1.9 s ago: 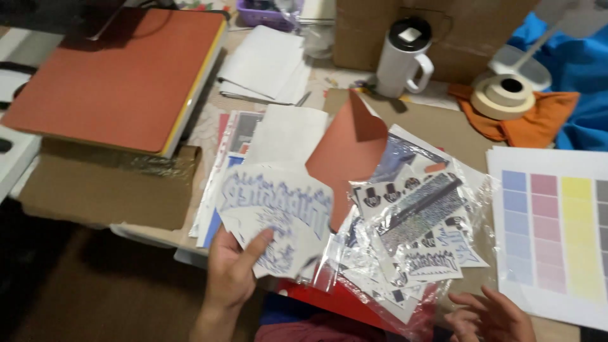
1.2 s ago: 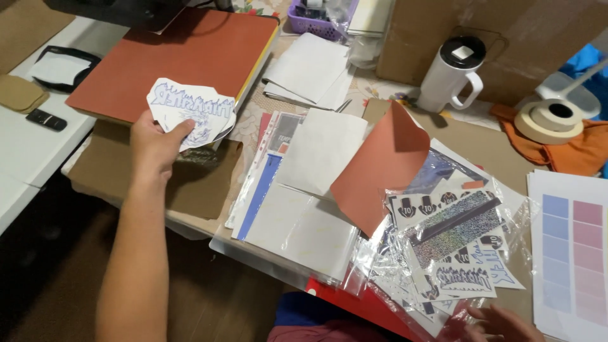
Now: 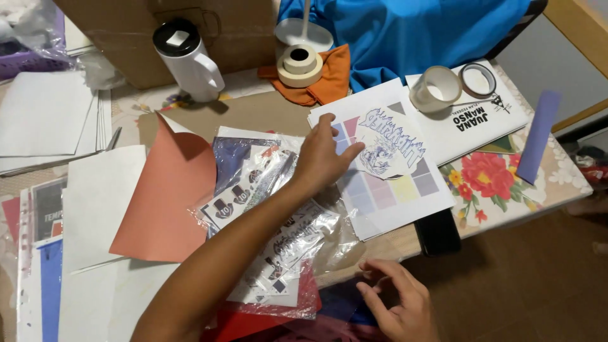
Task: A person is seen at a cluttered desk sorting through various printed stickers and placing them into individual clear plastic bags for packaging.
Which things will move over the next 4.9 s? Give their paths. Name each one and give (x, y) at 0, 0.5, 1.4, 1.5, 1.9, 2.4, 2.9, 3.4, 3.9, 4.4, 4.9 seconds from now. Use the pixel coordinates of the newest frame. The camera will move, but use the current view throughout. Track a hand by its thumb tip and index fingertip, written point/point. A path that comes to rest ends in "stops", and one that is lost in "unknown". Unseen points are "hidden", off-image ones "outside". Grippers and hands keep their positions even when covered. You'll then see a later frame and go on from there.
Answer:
clear plastic bag of sticker sheets: (280, 228) (277, 221) (279, 223) (280, 222) (289, 230) (305, 227) (304, 229) (305, 223) (297, 222) stops
long sticker with blue flame lettering: (318, 210) (318, 210) (318, 210) (318, 210) (318, 210) (336, 223) (336, 217) (350, 220) (458, 238) (382, 155) (382, 155)
small sticker with black flame lettering: (302, 237) (302, 237) (302, 237) (302, 237) (302, 237) (302, 237) (346, 242) (358, 254) (346, 260) (346, 260) (341, 256)
left hand: (363, 146)/(334, 123) (333, 340)/(314, 300) (328, 312)/(335, 303) (326, 310)/(329, 303) (347, 316)/(348, 312) (322, 283)/(298, 231) (308, 289)/(286, 232) (302, 284)/(283, 231) (293, 281)/(272, 226) (294, 277)/(275, 231) (294, 281)/(282, 237)
right hand: (361, 285)/(364, 265) (340, 314)/(329, 285) (320, 265)/(322, 227) (315, 266)/(330, 243) (330, 256)/(335, 214) (334, 224)/(345, 212) (365, 218)/(363, 215) (395, 236)/(386, 227) (531, 240)/(521, 229) (437, 186)/(446, 182) (351, 280)/(342, 247)

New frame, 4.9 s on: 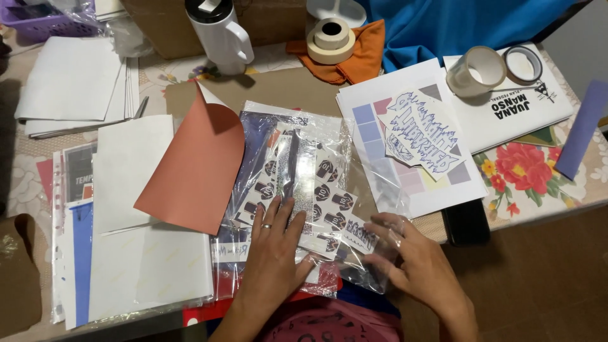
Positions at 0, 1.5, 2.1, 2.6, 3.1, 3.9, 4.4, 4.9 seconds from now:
clear plastic bag of sticker sheets: (318, 204) (307, 203) (311, 215) (298, 214) (310, 193) (328, 186) (328, 188) (337, 197)
small sticker with black flame lettering: (364, 237) (420, 140) stops
left hand: (313, 258)/(305, 213) (342, 270)/(343, 267) (359, 285)/(356, 289) (358, 299)/(349, 286) (260, 210)/(234, 187) (273, 213)/(260, 207) (270, 220)/(257, 204) (272, 230)/(254, 196)
right hand: (372, 261)/(365, 228) (351, 256)/(345, 244) (329, 249)/(304, 231) (300, 228)/(276, 200) (307, 252)/(290, 183) (332, 248)/(334, 243) (336, 245)/(345, 240) (359, 243)/(346, 236)

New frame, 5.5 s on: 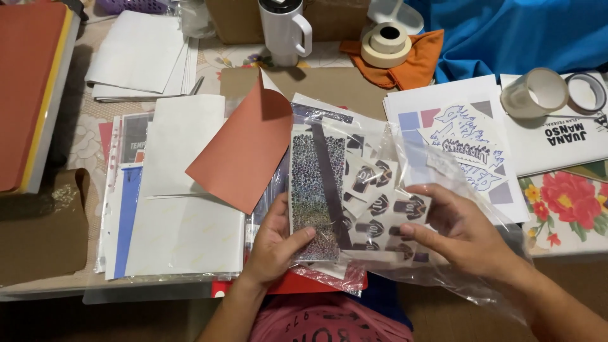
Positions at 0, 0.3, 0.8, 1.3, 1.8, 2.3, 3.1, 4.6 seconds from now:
clear plastic bag of sticker sheets: (372, 203) (380, 213) (384, 250) (390, 234) (386, 251) (383, 259) (385, 256) (389, 274)
left hand: (314, 230)/(307, 194) (334, 235)/(320, 206) (327, 224)/(334, 212) (322, 232)/(334, 220) (325, 228)/(355, 213) (325, 231)/(358, 221) (325, 231)/(338, 222) (333, 244)/(374, 229)
right hand: (404, 232)/(398, 195) (423, 266)/(384, 242) (374, 256)/(364, 208) (374, 261)/(391, 204) (378, 282)/(389, 205) (382, 302)/(369, 232) (412, 307)/(381, 217) outside/(373, 251)

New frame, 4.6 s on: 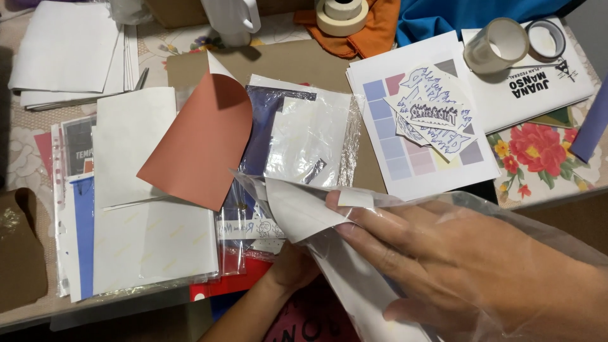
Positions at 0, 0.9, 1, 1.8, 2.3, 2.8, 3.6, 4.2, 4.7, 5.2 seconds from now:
clear plastic bag of sticker sheets: (366, 249) (369, 228) (369, 228) (373, 227) (385, 213) (364, 230) (392, 203) (388, 178) (389, 180) (353, 160)
cross-shaped skull sticker: hidden hidden hidden hidden (310, 183) hidden hidden hidden hidden (384, 129)
left hand: (307, 227)/(349, 205) (305, 230)/(349, 219) (304, 231)/(345, 226) (286, 232)/(347, 201) (290, 217)/(335, 211) (300, 221)/(345, 226) (315, 208)/(333, 189) (335, 226)/(330, 196) (330, 223)/(322, 187) (287, 207)/(258, 182)
right hand: (390, 319)/(345, 229) (389, 308)/(364, 180) (387, 310)/(362, 179) (390, 254)/(379, 189) (405, 225)/(414, 158) (369, 259)/(378, 190) (374, 200)/(358, 175) (369, 160)/(357, 132) (363, 154)/(352, 149) (397, 102)/(390, 100)

